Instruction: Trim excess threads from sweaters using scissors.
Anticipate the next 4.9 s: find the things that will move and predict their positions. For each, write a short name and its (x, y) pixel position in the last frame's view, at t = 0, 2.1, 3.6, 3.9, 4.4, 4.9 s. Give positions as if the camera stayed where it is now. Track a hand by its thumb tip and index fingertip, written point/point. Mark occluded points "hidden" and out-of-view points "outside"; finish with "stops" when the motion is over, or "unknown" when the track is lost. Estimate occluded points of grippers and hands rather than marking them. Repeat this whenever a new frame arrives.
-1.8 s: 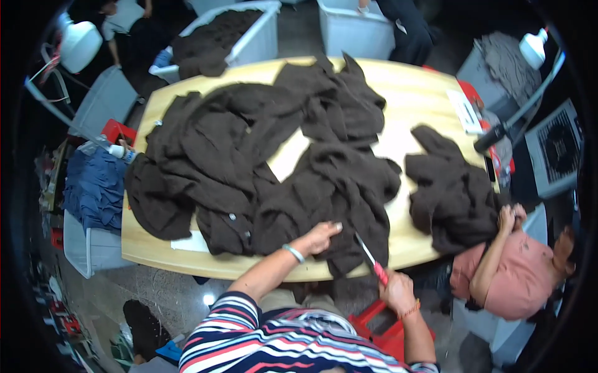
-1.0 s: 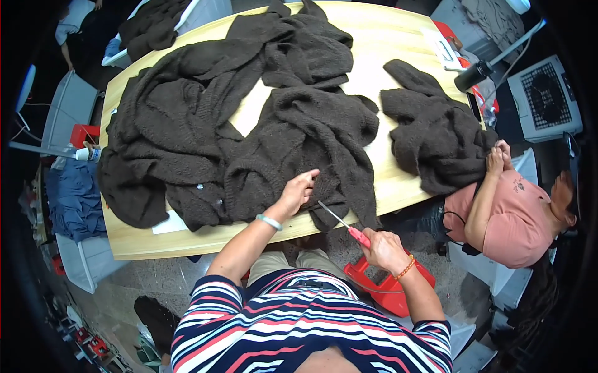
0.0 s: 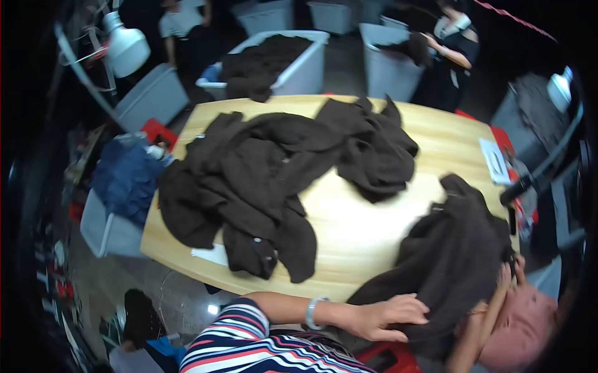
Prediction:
red-handled air blow gun with metal nozzle: hidden (411, 291) (398, 292) (389, 286) (368, 288) (360, 274)
dark brown knit cardigan: (450, 269) (468, 237) stops
dark brown knit cardigan: (376, 154) (365, 213) (339, 209) stops
left hand: (399, 342)/(424, 322) (378, 276)/(390, 266) (328, 239)/(323, 225) (341, 234)/(335, 224) (341, 237)/(338, 236) (329, 238)/(331, 237)
right hand: (453, 308)/(456, 296) (402, 299)/(408, 286) (395, 301)/(400, 285) (384, 297)/(390, 280) (365, 300)/(370, 289) (361, 286)/(365, 280)

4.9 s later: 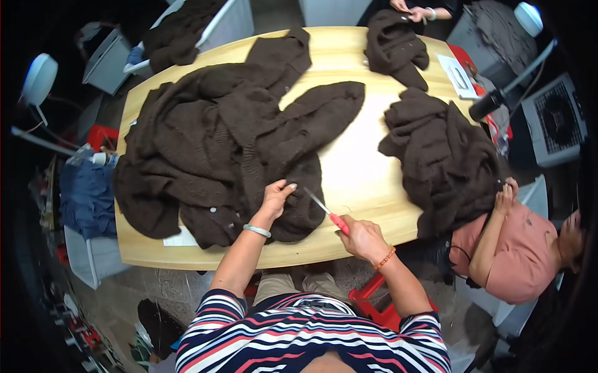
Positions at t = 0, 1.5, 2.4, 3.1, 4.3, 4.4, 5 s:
red-handled air blow gun with metal nozzle: (335, 219) (351, 221) (350, 209) (355, 229) (371, 219) (371, 219) (375, 214)
dark brown knit cardigan: (294, 154) (300, 153) (293, 156) (299, 161) (316, 185) (317, 185) (327, 189)
left hand: (296, 186)/(297, 184) (321, 174)/(307, 155) (316, 177)/(317, 176) (311, 197)/(308, 180) (347, 246)/(350, 238) (332, 234)/(334, 226) (294, 142)/(298, 138)
right hand: (340, 232)/(343, 224) (351, 234)/(353, 222) (351, 225)/(358, 222) (354, 242)/(358, 234) (367, 230)/(370, 215) (366, 231)/(370, 216) (367, 226)/(371, 212)

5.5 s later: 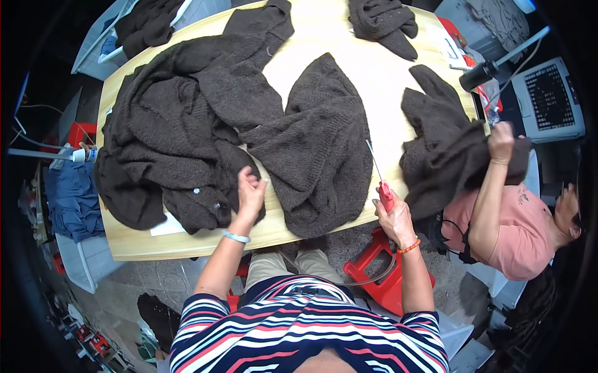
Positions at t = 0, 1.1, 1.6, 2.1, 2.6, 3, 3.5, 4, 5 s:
red-handled air blow gun with metal nozzle: (384, 190) (405, 116) (336, 167) (443, 167) (437, 178) (439, 180) (386, 214) (364, 207) (319, 188)
dark brown knit cardigan: (318, 154) (311, 148) (316, 156) (322, 155) (322, 166) (326, 157) (320, 150) (319, 153) (326, 141)
left hand: (267, 176)/(252, 164) (255, 227)/(241, 203) (272, 147)/(258, 123) (239, 150)/(245, 140) (232, 176)/(231, 170) (233, 180)/(242, 161) (324, 198)/(326, 180) (323, 200)/(323, 184) (283, 169)/(281, 163)
right hand: (376, 201)/(380, 191) (399, 132)/(401, 121) (327, 188)/(342, 161) (435, 181)/(438, 158) (432, 192)/(435, 172) (432, 194)/(437, 178) (386, 222)/(389, 209) (364, 218)/(371, 210) (321, 202)/(331, 194)

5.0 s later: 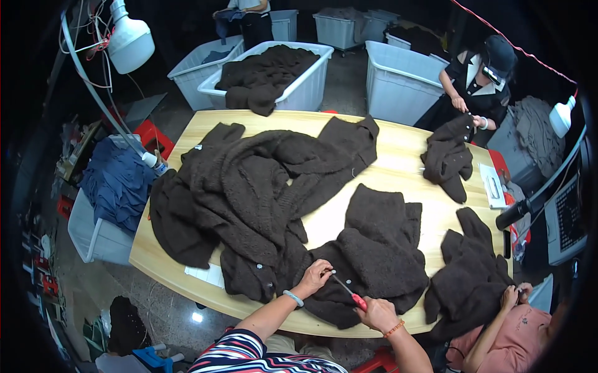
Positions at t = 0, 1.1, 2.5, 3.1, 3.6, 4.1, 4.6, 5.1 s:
red-handled air blow gun with metal nozzle: (357, 298) (357, 300) (367, 316) (367, 312) (369, 320) (383, 297) (363, 326) (349, 346)
dark brown knit cardigan: (372, 261) (373, 257) (370, 263) (348, 277) (349, 291) (345, 289) (341, 276) (347, 282)
left hand: (330, 273)/(331, 268) (342, 284)/(348, 271) (338, 286)/(343, 267) (344, 293)/(348, 278) (338, 294)/(340, 282) (321, 290)/(329, 275) (333, 291)/(338, 277) (317, 309)/(325, 298)
right hand: (355, 310)/(364, 305) (356, 310)/(366, 306) (365, 326)/(374, 321) (363, 319)/(369, 316) (366, 329)/(372, 323) (377, 308)/(386, 305) (365, 335)/(372, 331) (351, 356)/(357, 353)

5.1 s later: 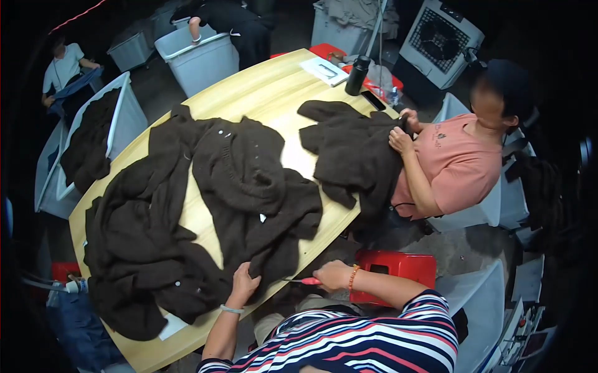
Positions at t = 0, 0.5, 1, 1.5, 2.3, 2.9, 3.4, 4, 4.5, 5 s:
red-handled air blow gun with metal nozzle: (308, 281) (330, 247) (350, 213) (368, 180) (312, 236) (286, 227) (302, 262) (277, 268) (286, 256) (287, 257)
dark brown knit cardigan: (266, 238) (316, 261) (374, 170) (351, 145) (340, 144) stops
dark brown knit cardigan: (238, 163) (238, 163) (238, 163) (254, 185) (240, 222) (240, 219) (237, 222) (236, 216) (221, 210) (232, 211)
left hand: (258, 277)/(253, 265) (324, 331)/(336, 310) (377, 264)/(397, 233) (284, 212)/(278, 186) (269, 257)/(260, 239) (274, 264)/(270, 249) (259, 274)/(254, 263) (243, 258)/(243, 250) (246, 237)/(248, 221) (257, 246)/(256, 230)
right hand: (318, 286)/(322, 280) (330, 268)/(318, 256) (441, 165)/(426, 143) (366, 193)/(369, 177) (319, 246)/(312, 230) (293, 237)/(298, 232) (311, 269)/(305, 257) (293, 273)/(293, 266) (294, 263)/(296, 261) (289, 263)/(289, 256)

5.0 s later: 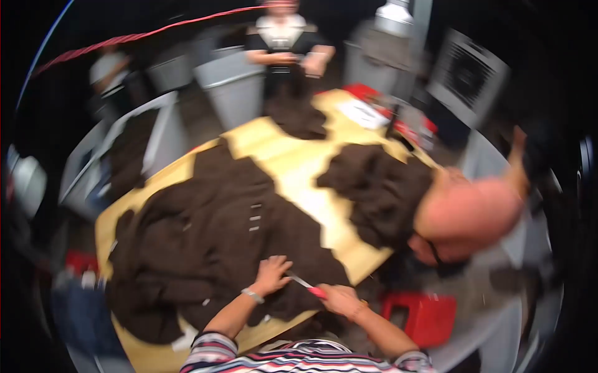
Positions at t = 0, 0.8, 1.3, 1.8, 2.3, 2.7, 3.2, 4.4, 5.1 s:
red-handled air blow gun with metal nozzle: (316, 291) (305, 285) (308, 284) (308, 270) (319, 264) (388, 158) (417, 145) (319, 301) (315, 275)
left hand: (287, 278)/(287, 262) (273, 273)/(270, 259) (281, 263)/(284, 245) (285, 265)/(287, 248) (281, 258)/(276, 238) (286, 293)/(287, 274) (277, 310)/(278, 292) (282, 285)/(280, 268) (260, 242)/(257, 227)
right hand: (317, 296)/(318, 290) (312, 293)/(314, 287) (314, 290)/(320, 289) (312, 276)/(315, 272) (319, 272)/(321, 264) (379, 164)/(380, 172) (407, 145)/(408, 151) (327, 307)/(328, 300) (317, 282)/(322, 273)

